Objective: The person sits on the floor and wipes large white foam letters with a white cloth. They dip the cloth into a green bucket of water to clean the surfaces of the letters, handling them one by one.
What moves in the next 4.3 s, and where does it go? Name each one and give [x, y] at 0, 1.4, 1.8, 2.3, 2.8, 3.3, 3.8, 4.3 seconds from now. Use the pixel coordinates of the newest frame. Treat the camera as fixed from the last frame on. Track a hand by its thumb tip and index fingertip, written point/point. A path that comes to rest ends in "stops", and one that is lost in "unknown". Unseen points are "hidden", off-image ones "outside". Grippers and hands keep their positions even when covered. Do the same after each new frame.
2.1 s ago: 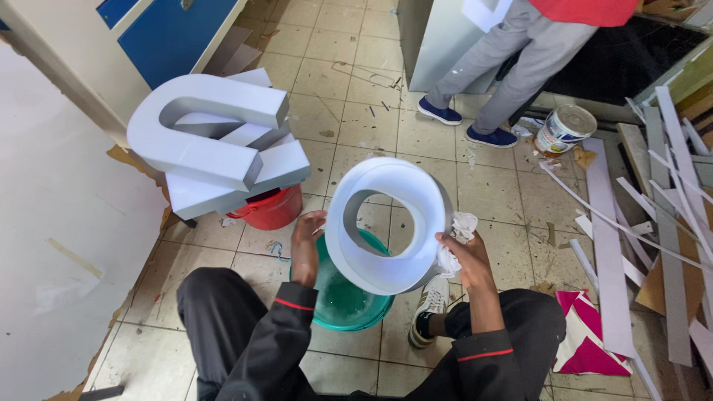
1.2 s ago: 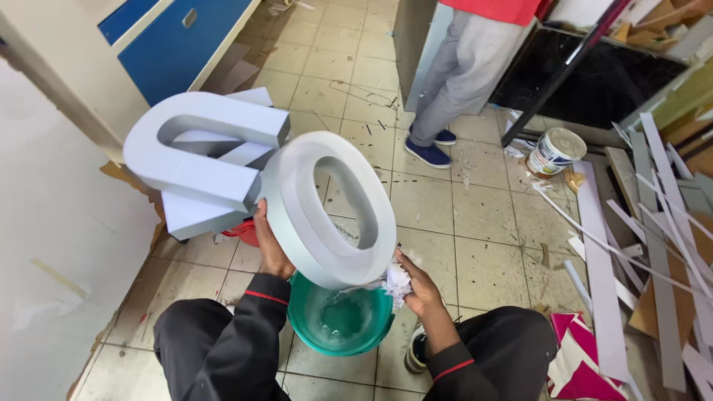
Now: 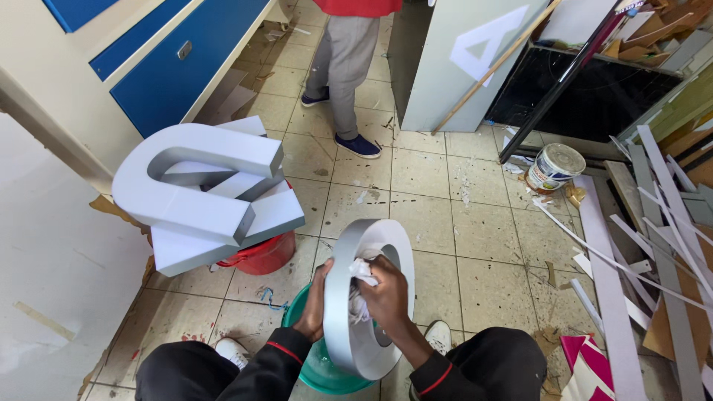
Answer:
white letter O with silver sides: [369, 299] [357, 291] [357, 291] [360, 293] [364, 304] [364, 307] [360, 291] [363, 311]
white cloth: [361, 281] [353, 270] [342, 274] [345, 276] [354, 276] [371, 253] [346, 268] [370, 292]
left hand: [332, 265]/[355, 265] [314, 241]/[343, 258] [308, 240]/[338, 255] [314, 244]/[341, 263] [333, 240]/[355, 273] [339, 252]/[353, 278] [317, 248]/[340, 254] [349, 268]/[369, 272]
right hand: [361, 282]/[356, 273] [364, 274]/[363, 260] [327, 306]/[330, 282] [328, 306]/[327, 277] [339, 287]/[340, 259] [351, 285]/[345, 268] [332, 316]/[325, 275] [359, 279]/[361, 266]

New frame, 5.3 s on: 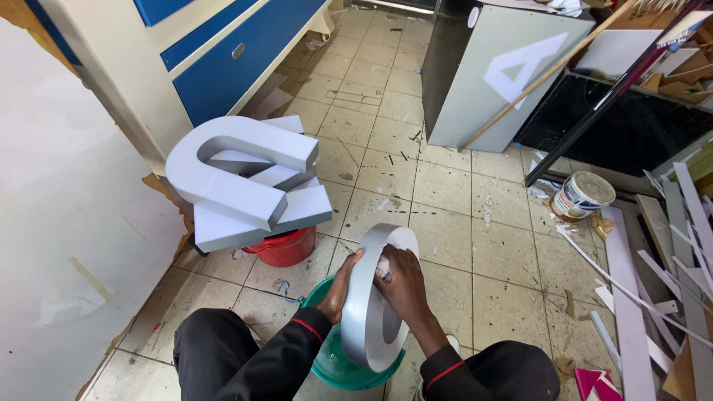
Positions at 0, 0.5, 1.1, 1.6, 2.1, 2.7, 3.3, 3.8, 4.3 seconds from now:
white letter O with silver sides: [378, 297] [370, 291] [379, 285] [371, 291] [366, 284] [382, 310] [371, 305] [372, 307] [374, 294]
white cloth: [383, 268] [364, 282] [379, 270] [389, 267] [366, 291] [414, 256] [401, 260] [400, 265] [411, 263]
left hand: [369, 245]/[382, 270] [341, 246]/[357, 259] [354, 251]/[377, 260] [373, 244]/[387, 255] [345, 244]/[370, 249] [387, 275]/[395, 263] [375, 268]/[390, 269] [377, 274]/[388, 260] [376, 279]/[384, 247]
right hand: [370, 276]/[380, 252] [351, 321]/[352, 282] [369, 287]/[366, 277] [377, 276]/[380, 260] [356, 307]/[354, 285] [409, 257]/[398, 263] [381, 268]/[401, 246] [385, 273]/[393, 248] [425, 256]/[409, 252]

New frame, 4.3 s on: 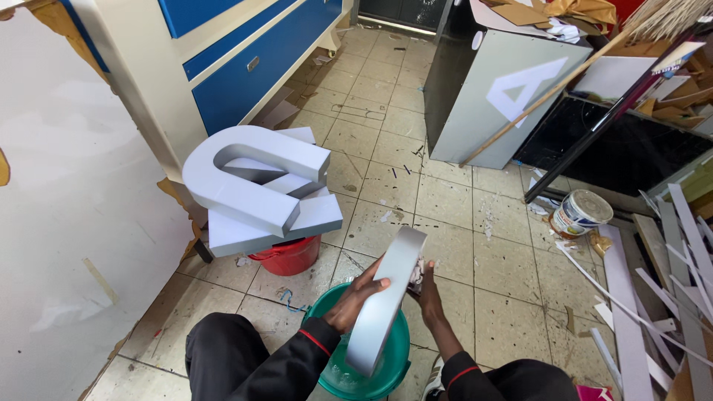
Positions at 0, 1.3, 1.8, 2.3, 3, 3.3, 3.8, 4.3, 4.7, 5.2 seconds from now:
white letter O with silver sides: [385, 301] [364, 259] [364, 257] [361, 261] [374, 271] [388, 295] [364, 273] [367, 287] [380, 297] [390, 317]
white cloth: [418, 273] [398, 298] [401, 296] [384, 306] [372, 314] [417, 266] [373, 323] [387, 289] [409, 268] [443, 266]
left hand: [389, 286]/[394, 256] [317, 237]/[334, 237] [308, 234]/[326, 237] [326, 234]/[333, 239] [365, 254]/[364, 243] [391, 273]/[387, 258] [352, 240]/[352, 239] [354, 232]/[373, 240] [381, 274]/[374, 248] [397, 313]/[400, 282]
right hand: [433, 266]/[415, 262] [396, 299]/[394, 277] [391, 306]/[408, 314] [378, 308]/[377, 299] [358, 319]/[354, 316] [409, 259]/[409, 260] [368, 315]/[360, 314] [372, 319]/[382, 298] [396, 273]/[406, 259] [442, 255]/[439, 248]

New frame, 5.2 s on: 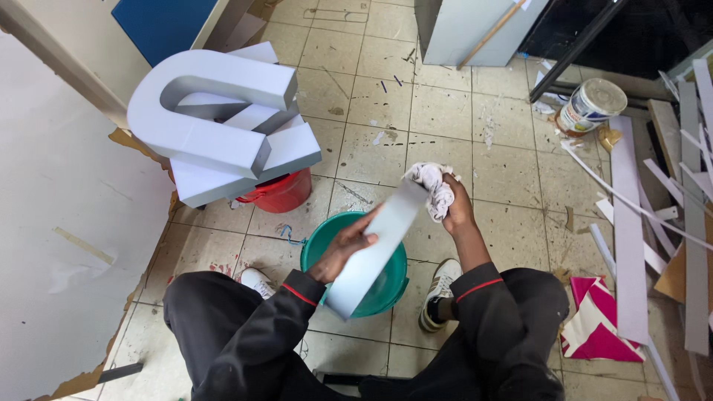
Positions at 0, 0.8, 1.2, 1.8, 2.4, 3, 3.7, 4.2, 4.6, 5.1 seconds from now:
white letter O with silver sides: [377, 248] [385, 236] [385, 249] [367, 222] [356, 207] [368, 207] [343, 196] [348, 192] [371, 203] [378, 219]
white cloth: [432, 187] [451, 180] [407, 212] [403, 198] [378, 209] [421, 204] [385, 223] [357, 254] [377, 241] [401, 224]
left hand: [382, 244]/[385, 211] [330, 200]/[356, 200] [349, 207]/[369, 213] [315, 188]/[340, 190] [313, 185]/[333, 183] [314, 177]/[335, 181] [295, 173]/[308, 185] [313, 188]/[330, 175] [365, 209]/[364, 168] [383, 220]/[376, 184]
right hand: [430, 176]/[427, 168] [441, 194]/[448, 177] [379, 240]/[397, 242] [422, 184]/[415, 208] [392, 208]/[387, 224] [451, 191]/[438, 188] [395, 199]/[398, 207] [377, 217]/[351, 227] [401, 207]/[375, 237] [394, 203]/[382, 209]

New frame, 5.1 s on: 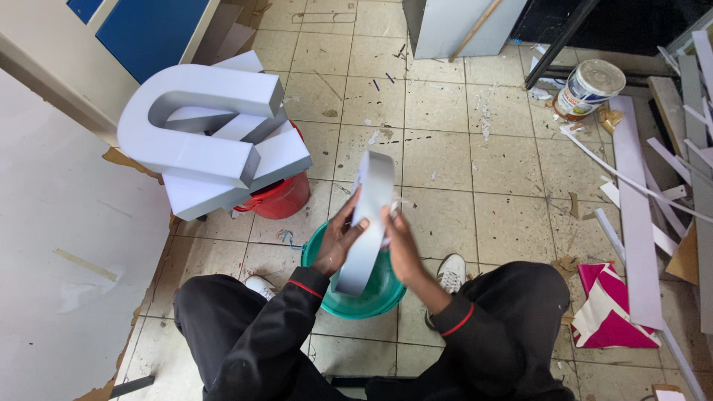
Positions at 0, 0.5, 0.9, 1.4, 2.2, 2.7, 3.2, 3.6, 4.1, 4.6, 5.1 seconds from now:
white letter O with silver sides: [365, 223] [380, 240] [410, 203] [407, 181] [401, 160] [375, 155] [401, 207] [397, 216] [389, 233] [372, 206] [354, 190]
white cloth: [390, 226] [410, 220] hidden hidden hidden [503, 197] [356, 255] [376, 230] [448, 185] [416, 214] [375, 242]
left hand: [370, 224]/[361, 188] [354, 205]/[354, 199] [336, 209]/[329, 224] [300, 191]/[349, 191] [295, 191]/[337, 179] [273, 188]/[308, 175] [363, 209]/[364, 217] [376, 217]/[370, 231] [378, 237]/[358, 257] [350, 213]/[340, 238] [349, 211]/[337, 234]
right hand: [380, 206]/[371, 212] [377, 210]/[387, 212] [478, 176]/[452, 179] [501, 182]/[465, 168] [513, 185]/[482, 169] [548, 189]/[522, 174] [339, 268]/[335, 245] [367, 220]/[380, 211] [453, 167]/[458, 162] [419, 191]/[419, 192] [373, 221]/[373, 224]

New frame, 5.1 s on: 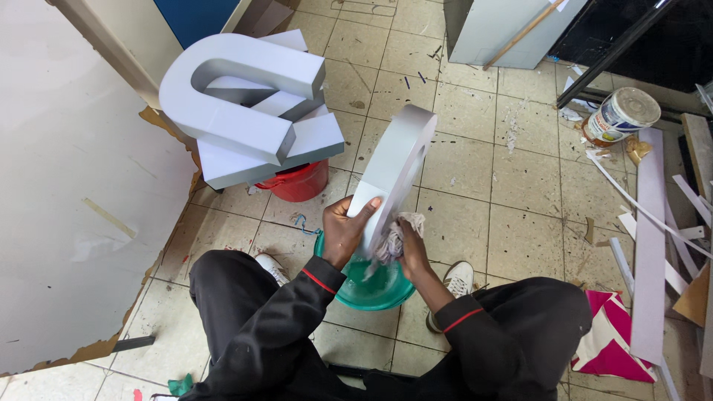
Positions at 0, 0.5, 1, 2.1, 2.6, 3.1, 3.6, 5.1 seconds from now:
white letter O with silver sides: [391, 182] [383, 186] [375, 184] [373, 189] [375, 190] [373, 189] [375, 184] [372, 190]
white cloth: [398, 237] [398, 242] [429, 228] [460, 226] [462, 232] [459, 241] [408, 250] [453, 200]
left hand: [383, 202]/[368, 223] [380, 196]/[366, 220] [373, 187]/[361, 213] [376, 186]/[363, 211] [375, 187]/[363, 211] stops
right hand: [399, 215]/[397, 220] [384, 235]/[386, 233] [424, 219]/[412, 203] [463, 208]/[467, 201] [481, 213]/[478, 207] [471, 216]/[454, 211] [422, 198]/[418, 228] [475, 190]/[465, 186]

